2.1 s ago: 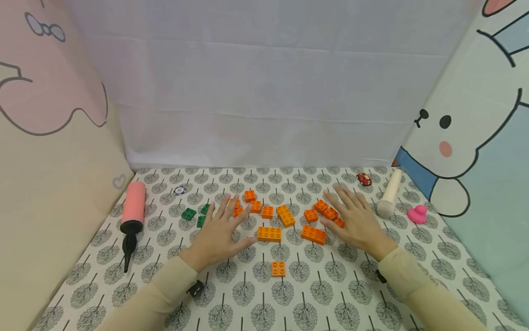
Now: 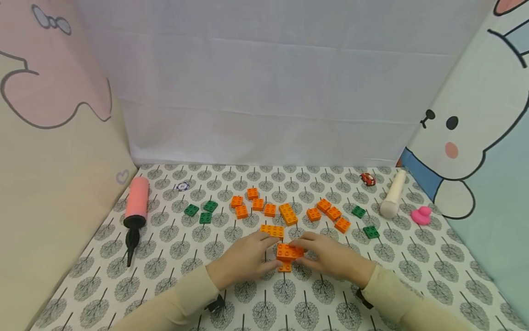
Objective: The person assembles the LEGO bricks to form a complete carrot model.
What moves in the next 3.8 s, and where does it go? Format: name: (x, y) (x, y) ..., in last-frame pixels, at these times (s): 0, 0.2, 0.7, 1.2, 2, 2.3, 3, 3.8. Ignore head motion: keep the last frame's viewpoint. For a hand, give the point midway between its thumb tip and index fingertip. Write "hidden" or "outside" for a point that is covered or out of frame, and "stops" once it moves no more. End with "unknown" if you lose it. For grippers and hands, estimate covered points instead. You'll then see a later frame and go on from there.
long dark-orange brick: (290, 252) (287, 256) (285, 262) stops
long light-orange brick: (288, 214) (288, 214) (288, 214) (288, 214) (288, 214) (286, 214) (291, 210) (304, 257)
left hand: (279, 253) (278, 257) (278, 263) stops
right hand: (291, 254) (287, 259) (285, 263) (285, 264) (288, 221) (285, 210) (287, 210) (301, 259)

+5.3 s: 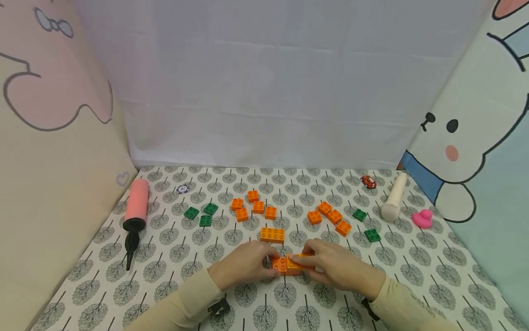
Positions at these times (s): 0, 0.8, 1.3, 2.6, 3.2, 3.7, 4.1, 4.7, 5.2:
long light-orange brick: (272, 235) (273, 236) (267, 242) (273, 263) stops
small orange square brick: (343, 228) (343, 228) (343, 228) (343, 228) (343, 228) (343, 228) (341, 229) (342, 228) (318, 243)
left hand: (280, 268) (271, 237) (265, 242) (271, 263) stops
right hand: (296, 265) (295, 265) (295, 265) (295, 263) (298, 262) (300, 258) (332, 229) (338, 230) (318, 245)

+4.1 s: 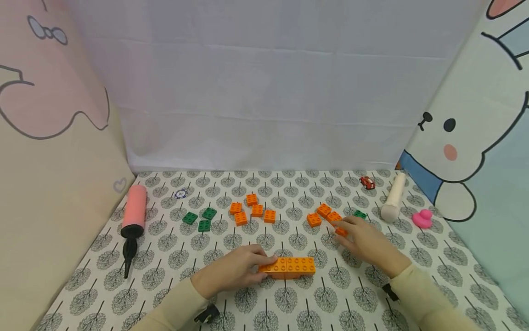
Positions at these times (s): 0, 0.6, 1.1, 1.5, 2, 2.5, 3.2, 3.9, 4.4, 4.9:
small orange square brick: (341, 231) (342, 230) (319, 246) (310, 260) stops
right hand: (332, 231) (338, 232) (318, 248) (307, 265) (307, 265) (305, 259) (305, 261) (305, 260) (315, 232) (327, 216)

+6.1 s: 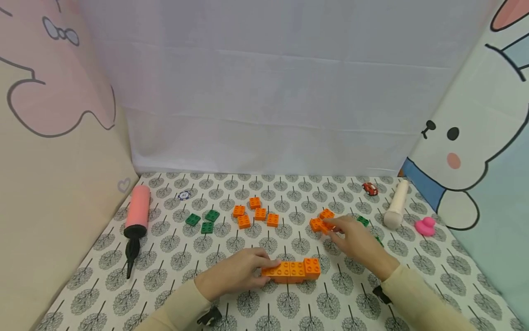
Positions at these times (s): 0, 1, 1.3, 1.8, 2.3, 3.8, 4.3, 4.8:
small orange square brick: (326, 226) (297, 264) stops
right hand: (324, 228) (297, 268) (297, 269) (296, 268) (296, 268) (297, 269) (301, 268) (306, 266)

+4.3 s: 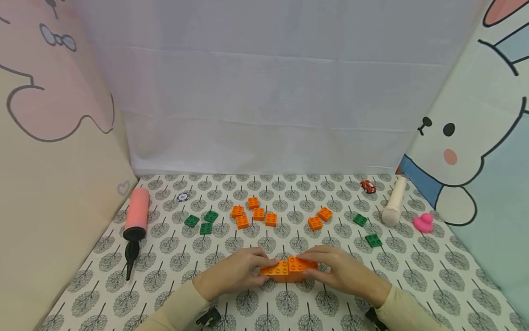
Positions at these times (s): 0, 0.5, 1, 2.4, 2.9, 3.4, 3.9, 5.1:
small orange square brick: (242, 222) (242, 222) (242, 222) (243, 222) (243, 223) (269, 248) (280, 264) (281, 264)
left hand: (273, 271) (273, 271) (273, 271) (242, 222) (243, 224) (269, 249) (280, 265) (282, 266)

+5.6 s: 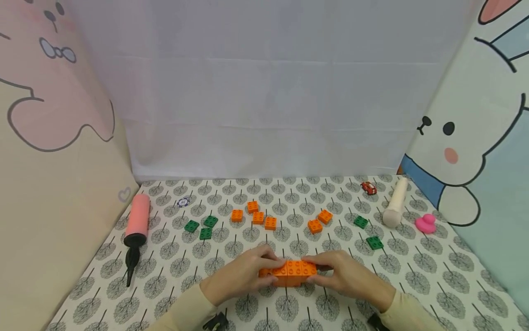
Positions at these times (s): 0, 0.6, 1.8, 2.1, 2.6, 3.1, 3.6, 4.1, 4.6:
small orange square brick: (237, 215) (237, 215) (237, 217) (237, 217) (239, 222) (261, 255) (264, 268) stops
left hand: (281, 271) (281, 271) (241, 217) (238, 217) (242, 222) (264, 256) (267, 271) stops

